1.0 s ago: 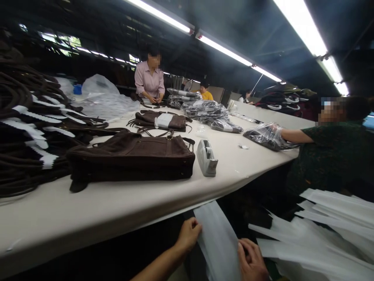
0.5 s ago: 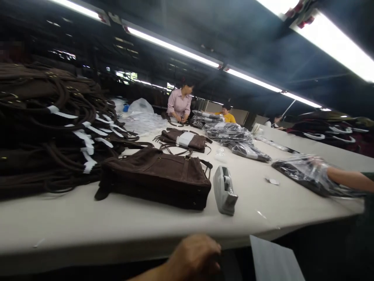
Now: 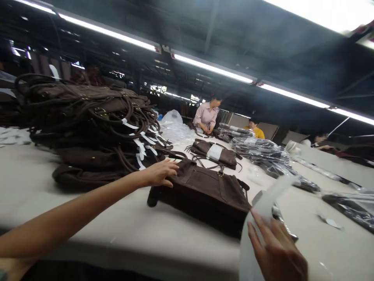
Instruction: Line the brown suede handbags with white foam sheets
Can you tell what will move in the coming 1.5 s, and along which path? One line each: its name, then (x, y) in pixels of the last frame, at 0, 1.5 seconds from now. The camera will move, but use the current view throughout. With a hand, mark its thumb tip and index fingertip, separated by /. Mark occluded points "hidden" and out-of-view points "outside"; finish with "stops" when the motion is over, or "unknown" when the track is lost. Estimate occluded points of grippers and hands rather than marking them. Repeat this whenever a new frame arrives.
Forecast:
left hand: (171, 186)/(178, 177) (182, 205)/(198, 204)

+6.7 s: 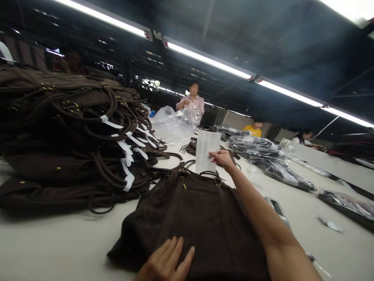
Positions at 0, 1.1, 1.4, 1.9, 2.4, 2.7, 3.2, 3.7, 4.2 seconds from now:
brown suede handbag: (196, 226) (202, 235) (203, 233) (202, 229) (196, 229) (191, 229) (199, 228) stops
white foam sheet: (207, 151) (195, 228) (200, 224) (201, 219) (204, 245) (200, 231) (197, 226) (199, 225) (199, 229)
left hand: (179, 266)/(194, 253) outside/(195, 255) (207, 220)/(208, 211) (201, 236)/(206, 225) unknown
right hand: (210, 155)/(210, 158) (217, 235)/(200, 224) (216, 237)/(199, 226) outside (221, 237)/(218, 243) (205, 211)/(204, 222) (207, 209)/(207, 217) (221, 210)/(216, 215) (213, 234)/(216, 233)

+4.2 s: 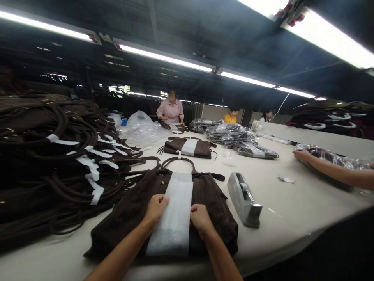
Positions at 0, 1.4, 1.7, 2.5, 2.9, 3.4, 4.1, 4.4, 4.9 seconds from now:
left hand: (169, 197)/(169, 202) (165, 199)/(168, 199) (176, 201)/(183, 202) (186, 211)/(181, 195) stops
right hand: (187, 215)/(188, 213) (190, 217)/(182, 210) (190, 217)/(182, 211) (211, 239)/(207, 217) (233, 222)/(227, 215) (247, 196)/(250, 201) (258, 215)/(257, 227) (257, 225)/(257, 234) (185, 180)/(187, 184)

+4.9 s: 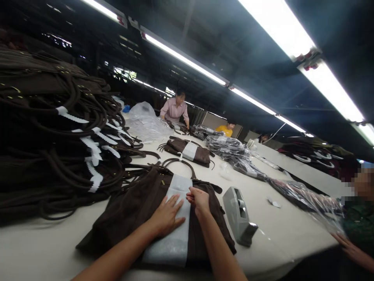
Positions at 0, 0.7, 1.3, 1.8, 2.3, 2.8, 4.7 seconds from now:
right hand: (189, 185)/(189, 190) (186, 187)/(188, 186) (186, 191)/(190, 186) (190, 202)/(191, 195) (206, 188)/(204, 180) (248, 208)/(245, 217) (178, 187)/(178, 187)

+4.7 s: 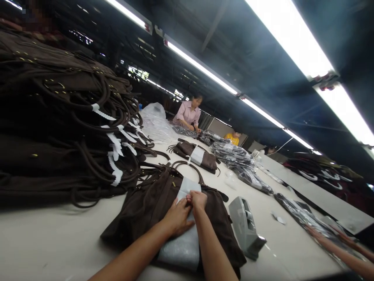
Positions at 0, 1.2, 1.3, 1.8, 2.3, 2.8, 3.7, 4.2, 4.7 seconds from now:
white foam sheet: (183, 220) (184, 222) (184, 223) (185, 220) (186, 217) (187, 217) (184, 219) (187, 216) (189, 214)
left hand: (194, 223)/(194, 205) (192, 221)/(189, 205) (191, 220)/(189, 207) (193, 220)/(188, 213) stops
right hand: (188, 190)/(188, 190) (189, 199)/(197, 192) (187, 204)/(197, 192) (260, 214)/(259, 217) (256, 222)/(255, 230) (266, 221)/(264, 228) outside (268, 242)/(271, 237) (247, 217)/(244, 209)

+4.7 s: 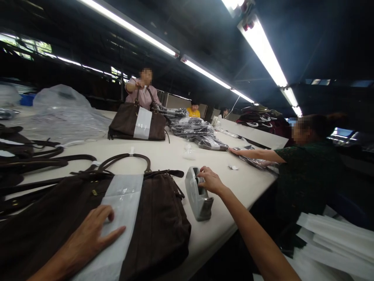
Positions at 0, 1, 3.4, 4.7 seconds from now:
white foam sheet: (116, 225) (113, 227) (99, 241) (103, 242)
left hand: (124, 228)/(111, 224) (124, 226)/(111, 225) (120, 226)/(111, 226) (114, 236)/(115, 220)
right hand: (199, 185)/(196, 178) (201, 183)/(197, 177) outside (115, 203)/(122, 188)

